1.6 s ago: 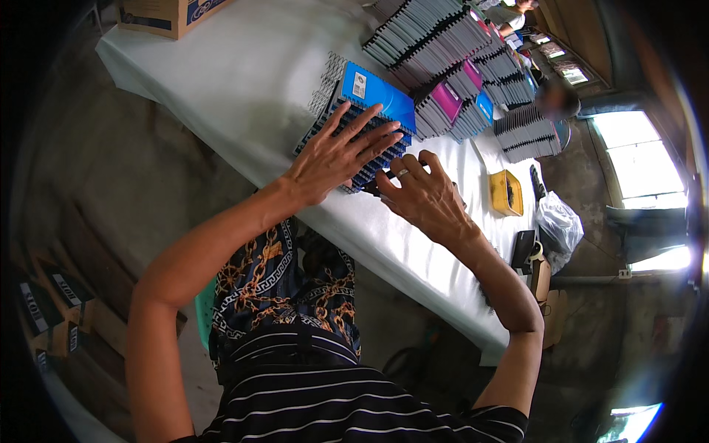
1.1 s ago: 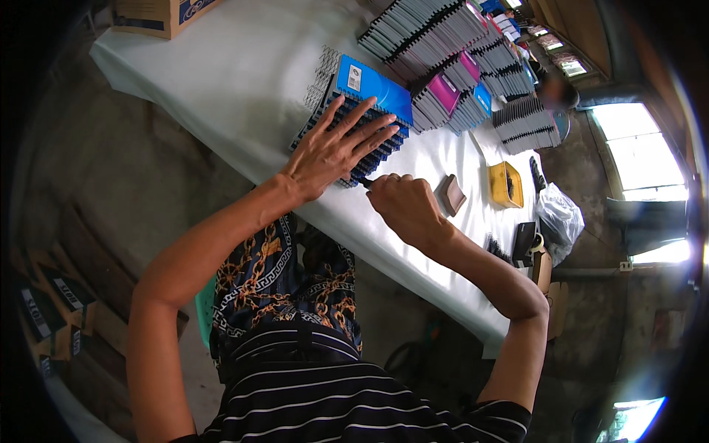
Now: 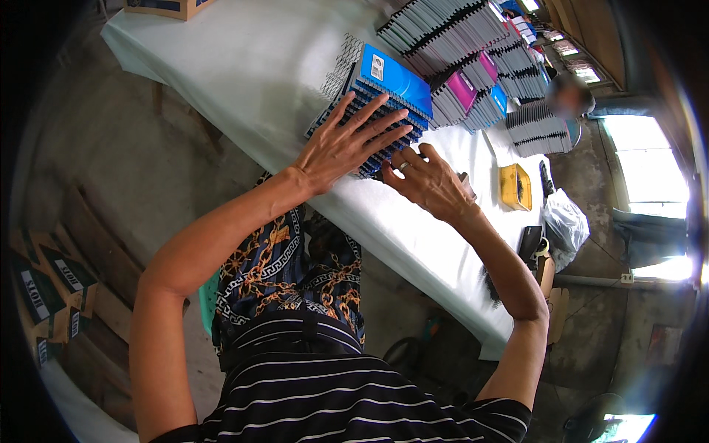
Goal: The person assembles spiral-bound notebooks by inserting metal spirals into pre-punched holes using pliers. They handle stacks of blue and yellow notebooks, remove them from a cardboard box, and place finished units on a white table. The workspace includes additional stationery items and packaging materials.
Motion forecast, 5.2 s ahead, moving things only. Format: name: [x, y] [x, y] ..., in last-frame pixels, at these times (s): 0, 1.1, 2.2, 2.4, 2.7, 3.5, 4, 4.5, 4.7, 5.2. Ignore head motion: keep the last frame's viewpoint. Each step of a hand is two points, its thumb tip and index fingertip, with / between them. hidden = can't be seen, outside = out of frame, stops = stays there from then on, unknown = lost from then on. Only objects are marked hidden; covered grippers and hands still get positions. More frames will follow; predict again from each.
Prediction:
stack of blue spiral notebooks: [377, 104] [377, 104] [368, 124] [376, 130] [370, 138] [372, 116] [382, 124] [372, 102] [372, 102] [365, 109]
blue-handled pliers: [393, 174] [369, 183] [452, 221] [452, 221] [452, 221] [452, 221] [452, 221] [452, 221] [452, 221] [439, 228]
left hand: [358, 171]/[409, 129] [354, 150]/[403, 134] [351, 79]/[339, 101] [360, 73]/[362, 111] [378, 89]/[367, 114] [350, 83]/[347, 100] [426, 91]/[414, 82] [370, 59]/[363, 89] [367, 56]/[361, 87] [440, 126]/[425, 95]
right hand: [403, 181]/[395, 169] [386, 205]/[390, 192] [422, 106]/[382, 117] [436, 140]/[392, 140] [405, 178]/[374, 161] [374, 174]/[363, 156] [400, 171]/[429, 141] [344, 130]/[369, 91] [346, 132]/[371, 98] [403, 229]/[421, 210]

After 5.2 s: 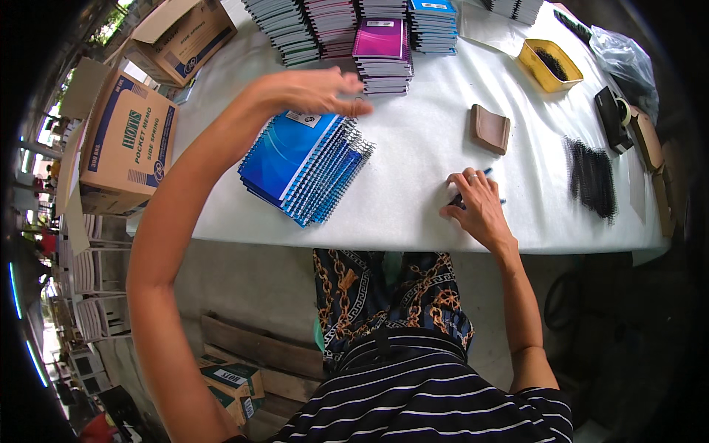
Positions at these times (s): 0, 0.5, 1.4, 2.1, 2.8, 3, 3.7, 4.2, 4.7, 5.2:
stack of blue spiral notebooks: [301, 163] [301, 158] [349, 181] stops
blue-handled pliers: [470, 195] [462, 180] [457, 187] [456, 184] [368, 199] [368, 198] [367, 192] [366, 193] [365, 203] [363, 194]
left hand: [365, 115]/[349, 85] [284, 96]/[295, 124] [346, 102]/[349, 73] [374, 168]/[379, 121] [365, 149]/[410, 132] [367, 146]/[408, 130] [364, 149]/[410, 134] [362, 150]/[412, 134] [361, 151]/[409, 133] [358, 153]/[395, 140]
right hand: [444, 212]/[450, 181] [362, 232]/[364, 223] [469, 194]/[464, 165] [453, 193]/[461, 171] [393, 165]/[332, 213] [393, 166]/[334, 213] [388, 170]/[349, 217] [389, 171]/[345, 215] [388, 178]/[336, 219] [383, 173]/[345, 216]

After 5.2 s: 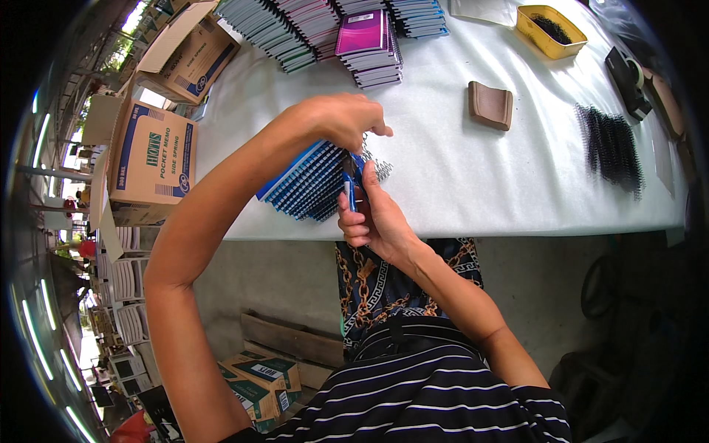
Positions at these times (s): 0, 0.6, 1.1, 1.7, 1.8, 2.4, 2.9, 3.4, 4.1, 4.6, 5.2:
blue-handled pliers: [352, 184] [356, 192] [356, 202] [361, 204] [362, 203] [362, 204] [365, 212] [369, 219] [369, 217] [369, 215] [376, 215]
left hand: [352, 146]/[389, 129] [353, 148]/[385, 133] [358, 156]/[382, 146] [354, 154]/[377, 150] [355, 155]/[376, 151] [354, 157]/[371, 155] [361, 164]/[379, 160] [364, 169]/[380, 162] [365, 164]/[379, 159] [364, 162]/[379, 155] [367, 161]/[388, 153]
right hand: [376, 162]/[343, 207] [383, 166]/[340, 210] [380, 176]/[338, 216] [383, 178]/[343, 218] [383, 176]/[344, 216] [383, 179]/[348, 218] [386, 188]/[349, 226] [387, 190]/[352, 230] [388, 189]/[356, 230] [385, 186]/[356, 227] [389, 184]/[362, 226]

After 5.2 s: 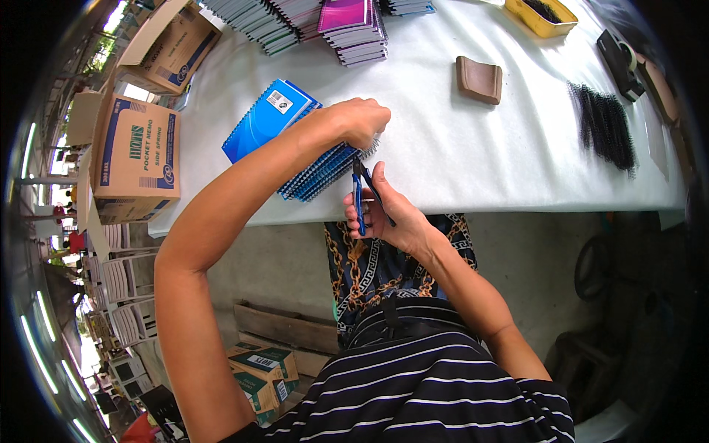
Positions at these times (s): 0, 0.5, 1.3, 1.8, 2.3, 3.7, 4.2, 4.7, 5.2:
stack of blue spiral notebooks: [291, 141] [291, 141] [291, 141] [291, 141] [291, 141] [292, 145] [282, 130] stops
blue-handled pliers: [364, 192] [366, 186] [371, 183] [372, 178] [507, 138] [507, 138] [456, 147] [342, 79] [333, 96]
left hand: [353, 137]/[375, 130] [356, 137]/[378, 129] [364, 147]/[383, 134] [365, 143]/[392, 128] [403, 152]/[408, 101] [305, 200]/[275, 188] [288, 170]/[241, 154] [310, 114]/[299, 96] [312, 116]/[303, 96]
right hand: [377, 160]/[350, 204] [384, 155]/[353, 197] [384, 160]/[364, 199] [383, 158]/[366, 193] [442, 155]/[457, 102] [513, 111]/[518, 99] [470, 167]/[457, 140] [369, 86]/[331, 72] [362, 89]/[346, 88]

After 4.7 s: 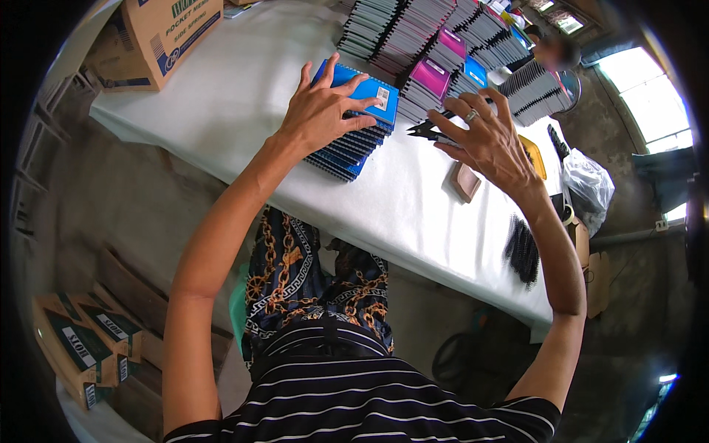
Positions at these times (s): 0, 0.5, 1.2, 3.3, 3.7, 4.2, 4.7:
blue-handled pliers: [435, 130] [410, 131] [402, 137] [389, 150] [382, 157] [392, 151] [389, 155]
left hand: [372, 124]/[369, 105] [374, 128]/[373, 107] [369, 133]/[373, 107] [357, 151]/[389, 100] [356, 158]/[388, 105] stops
right hand: [438, 146]/[432, 119] [428, 142]/[422, 133] [424, 145]/[429, 141] [407, 154]/[392, 144] [401, 170]/[403, 157] [396, 165]/[392, 160] [396, 168]/[394, 162]

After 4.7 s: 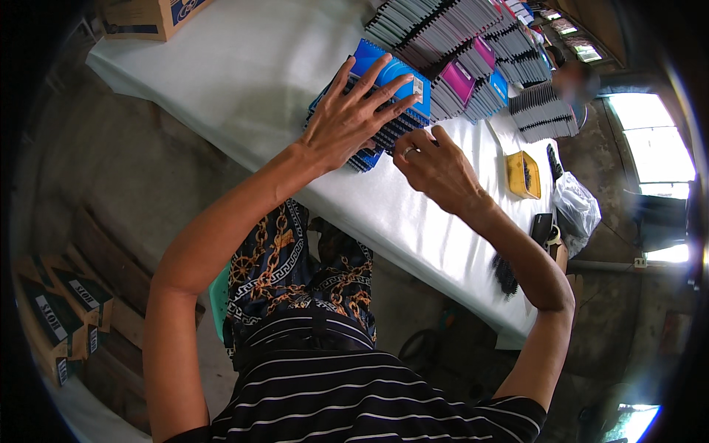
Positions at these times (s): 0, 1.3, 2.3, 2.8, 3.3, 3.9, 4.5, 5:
blue-handled pliers: [409, 152] [381, 156] [386, 162] [382, 165] [378, 167] [387, 168] [404, 205] [426, 216]
left hand: [369, 146]/[420, 100] [360, 149]/[409, 108] [355, 168]/[404, 122] unknown
right hand: [412, 166]/[412, 160] [404, 175]/[401, 170] [395, 175]/[384, 166] [391, 178]/[385, 170] [384, 184]/[378, 180] [393, 178]/[386, 174] [391, 224]/[405, 196] [390, 53]/[378, 73]

